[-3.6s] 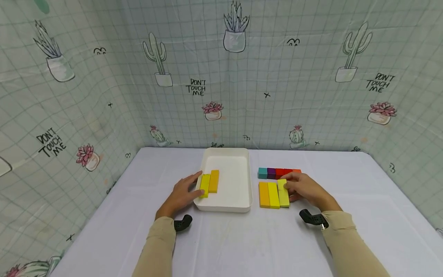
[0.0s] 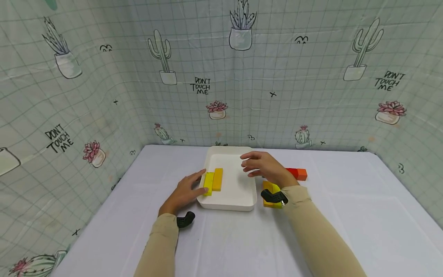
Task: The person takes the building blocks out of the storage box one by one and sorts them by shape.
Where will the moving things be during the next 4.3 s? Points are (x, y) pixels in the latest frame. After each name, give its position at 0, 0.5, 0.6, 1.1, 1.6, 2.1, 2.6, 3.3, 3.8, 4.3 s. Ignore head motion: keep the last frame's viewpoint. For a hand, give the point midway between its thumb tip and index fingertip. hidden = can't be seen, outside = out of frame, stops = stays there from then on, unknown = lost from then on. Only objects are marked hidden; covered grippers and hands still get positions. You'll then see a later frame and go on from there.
orange long block: (217, 179) (217, 179) (217, 179) (217, 179) (217, 179) (217, 179) (217, 179) (224, 175) (226, 168) (228, 169)
right hand: (243, 160) (235, 164) (234, 164) (230, 165) (225, 170) (221, 173) (222, 175) (228, 168) (230, 161) (232, 162)

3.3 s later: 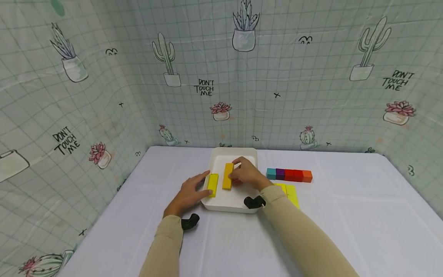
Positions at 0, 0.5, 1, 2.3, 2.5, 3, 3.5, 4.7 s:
orange long block: (228, 176) (230, 169) (232, 171) (258, 173) (262, 175) (270, 176) (283, 179) (303, 190)
right hand: (231, 169) (234, 163) (236, 163) (261, 165) (265, 165) (274, 167) (286, 170) (305, 180)

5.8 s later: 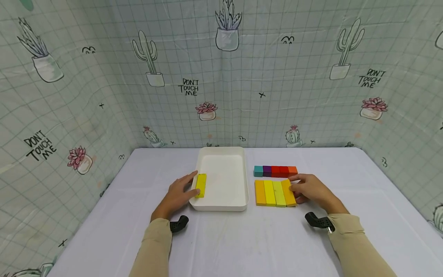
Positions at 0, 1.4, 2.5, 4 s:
right hand: (289, 184) (281, 173) (233, 163) (209, 176)

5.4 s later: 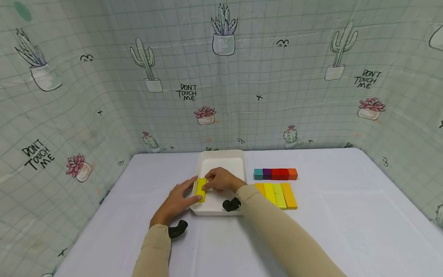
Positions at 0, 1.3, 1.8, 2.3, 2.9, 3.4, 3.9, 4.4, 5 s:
bright yellow long block: (201, 189) (203, 188) (207, 182) (211, 170) (214, 169) (222, 166) (232, 167) (248, 167) (256, 170)
right hand: (206, 183) (208, 182) (211, 174) (216, 162) (219, 160) (226, 158) (235, 158) (251, 157) (260, 160)

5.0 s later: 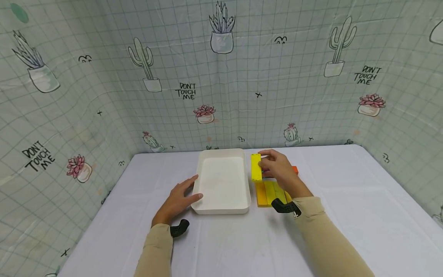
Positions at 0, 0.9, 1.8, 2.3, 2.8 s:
bright yellow long block: (256, 168) (279, 172) (292, 180) (296, 184) hidden
right hand: (260, 158) (282, 161) (293, 168) (297, 171) unknown

